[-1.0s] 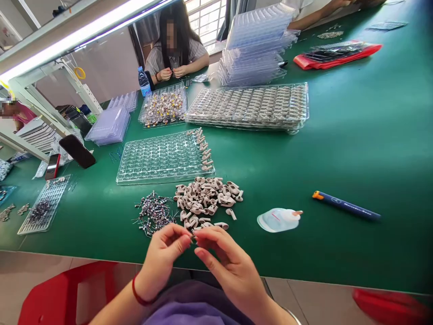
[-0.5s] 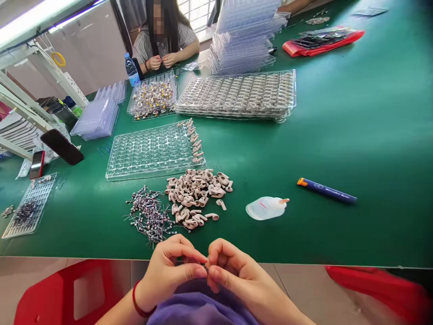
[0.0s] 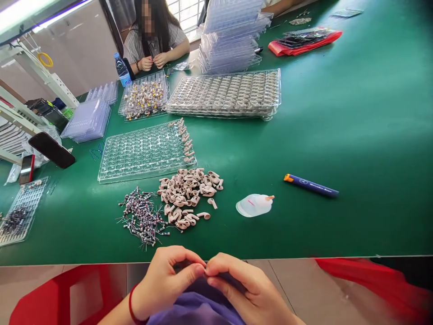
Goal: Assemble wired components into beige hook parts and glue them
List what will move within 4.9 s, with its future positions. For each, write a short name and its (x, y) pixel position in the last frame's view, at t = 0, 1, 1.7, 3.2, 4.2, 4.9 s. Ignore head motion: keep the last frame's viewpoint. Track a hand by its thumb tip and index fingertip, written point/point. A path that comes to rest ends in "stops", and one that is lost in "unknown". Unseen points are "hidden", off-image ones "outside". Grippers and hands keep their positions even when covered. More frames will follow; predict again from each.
small wired component: (206, 269) (243, 247) (226, 256) (228, 260) (224, 264) (223, 266)
beige hook part: (204, 215) (203, 214) (213, 240) (205, 257) (200, 257) (204, 262)
left hand: (205, 267)/(207, 270) (202, 221)/(204, 227) (215, 235)/(216, 234) (210, 267)/(201, 253) (204, 266)/(196, 251) (208, 270)/(202, 258)
right hand: (211, 275)/(209, 282) (249, 257)/(249, 258) (241, 261)/(237, 262) (243, 268)/(243, 269) (238, 273)/(236, 275) (238, 276)/(232, 277)

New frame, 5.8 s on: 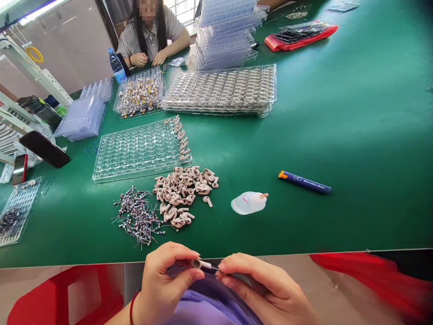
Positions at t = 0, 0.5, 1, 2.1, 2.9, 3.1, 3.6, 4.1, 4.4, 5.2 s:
beige hook part: (202, 264) (203, 267) (204, 269) (206, 268) (203, 266) (200, 267) (192, 267) (191, 255) (191, 257) (193, 259)
left hand: (204, 273)/(201, 260) (205, 275)/(202, 262) (205, 278)/(202, 264) (209, 280)/(203, 267) (213, 276)/(212, 268) (220, 277)/(216, 270) (204, 267)/(203, 272) (193, 260)/(191, 246) (195, 262)/(192, 251) (194, 264)/(196, 254)
right hand: (226, 277)/(221, 277) (225, 277)/(224, 281) (223, 272)/(222, 279) (225, 272)/(222, 276) (229, 272)/(224, 276) (222, 274)/(218, 280) (231, 272)/(228, 274) (235, 273)/(231, 275) stops

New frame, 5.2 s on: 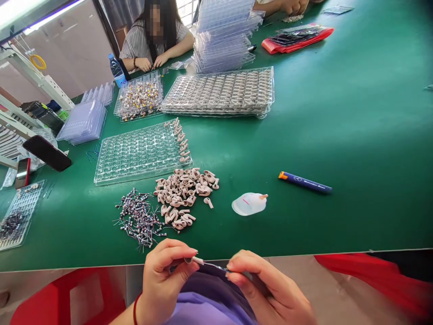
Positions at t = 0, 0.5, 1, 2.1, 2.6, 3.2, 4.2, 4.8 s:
beige hook part: (195, 260) (200, 264) (202, 266) (204, 271) (205, 272) (210, 274) (207, 281) (209, 282)
left hand: (195, 265)/(197, 255) (198, 268)/(202, 257) (200, 269)/(205, 263) (205, 275)/(204, 265) (206, 276)/(207, 268) (204, 280)/(208, 276) (211, 282)/(210, 294) (213, 286)/(211, 296)
right hand: (236, 272)/(233, 275) (224, 270)/(223, 274) (220, 267)/(221, 276) (225, 275)/(222, 279) (219, 275)/(216, 280) (220, 278)/(214, 280) (219, 287)/(211, 284) (222, 283)/(216, 288)

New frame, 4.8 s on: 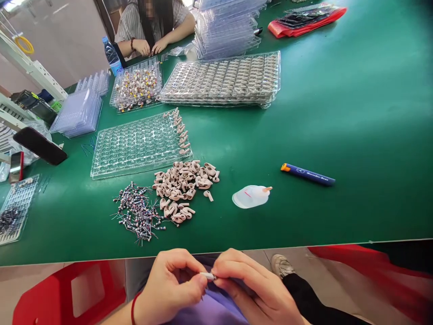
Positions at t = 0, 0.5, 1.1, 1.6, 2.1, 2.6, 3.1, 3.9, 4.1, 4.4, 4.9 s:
beige hook part: (208, 275) (207, 276) (212, 273) (213, 276) (190, 245) (188, 240) (188, 240) (188, 241) (188, 240) (190, 247) (199, 265)
translucent glue bottle: (251, 196) (251, 196) (251, 196) (251, 196) (251, 196) (240, 253) (236, 265) (240, 267) (256, 244) (251, 219) (248, 216)
left hand: (212, 279)/(210, 288) (211, 281)/(214, 286) (205, 277)/(213, 275) (207, 277)/(217, 278) (183, 250)/(191, 247) (183, 245)/(188, 244) (184, 245)/(188, 245) (183, 244)/(188, 244) (183, 244)/(187, 244) (183, 250)/(187, 247) (190, 265)/(196, 262)
right hand: (222, 276)/(216, 282) (223, 276)/(214, 281) (219, 272)/(213, 273) (221, 274)/(214, 279) (244, 206)/(269, 183) (241, 265)/(237, 238) (240, 274)/(232, 253) (243, 276)/(234, 254) (251, 256)/(252, 232) (240, 227)/(251, 209) (215, 267)/(208, 264)

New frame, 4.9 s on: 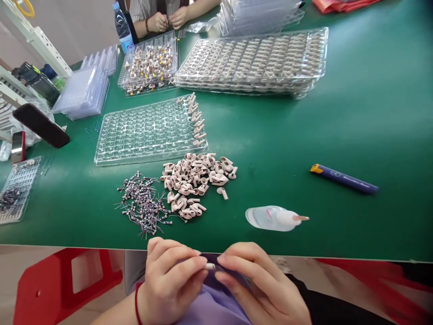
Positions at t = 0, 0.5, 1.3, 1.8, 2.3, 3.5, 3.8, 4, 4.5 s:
beige hook part: (210, 266) (214, 276) (214, 280) (214, 280) (214, 278) (206, 270) (209, 273) (211, 273) (216, 279)
left hand: (199, 265)/(205, 263) (202, 274)/(209, 273) (200, 279)/(210, 278) (200, 283)/(212, 279) (204, 282)/(213, 276) (208, 276)/(206, 277) (206, 278)/(210, 276) (207, 279)/(213, 278) (209, 286)/(218, 285)
right hand: (226, 269)/(220, 266) (225, 276)/(218, 279) (223, 281)/(216, 286) (219, 282)/(217, 288) (218, 279)/(215, 272) (222, 272)/(214, 275) (223, 273)/(215, 278) (223, 275)/(215, 281) (229, 278)/(220, 285)

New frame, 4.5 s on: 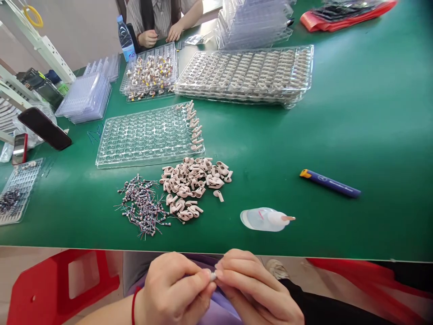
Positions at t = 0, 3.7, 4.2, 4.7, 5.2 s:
translucent glue bottle: (265, 219) (265, 219) (253, 201) (260, 210) (260, 210)
right hand: (225, 276)/(217, 281) (301, 212)/(303, 191) (240, 210)/(249, 185) (218, 224)/(206, 209) (205, 216)/(191, 211)

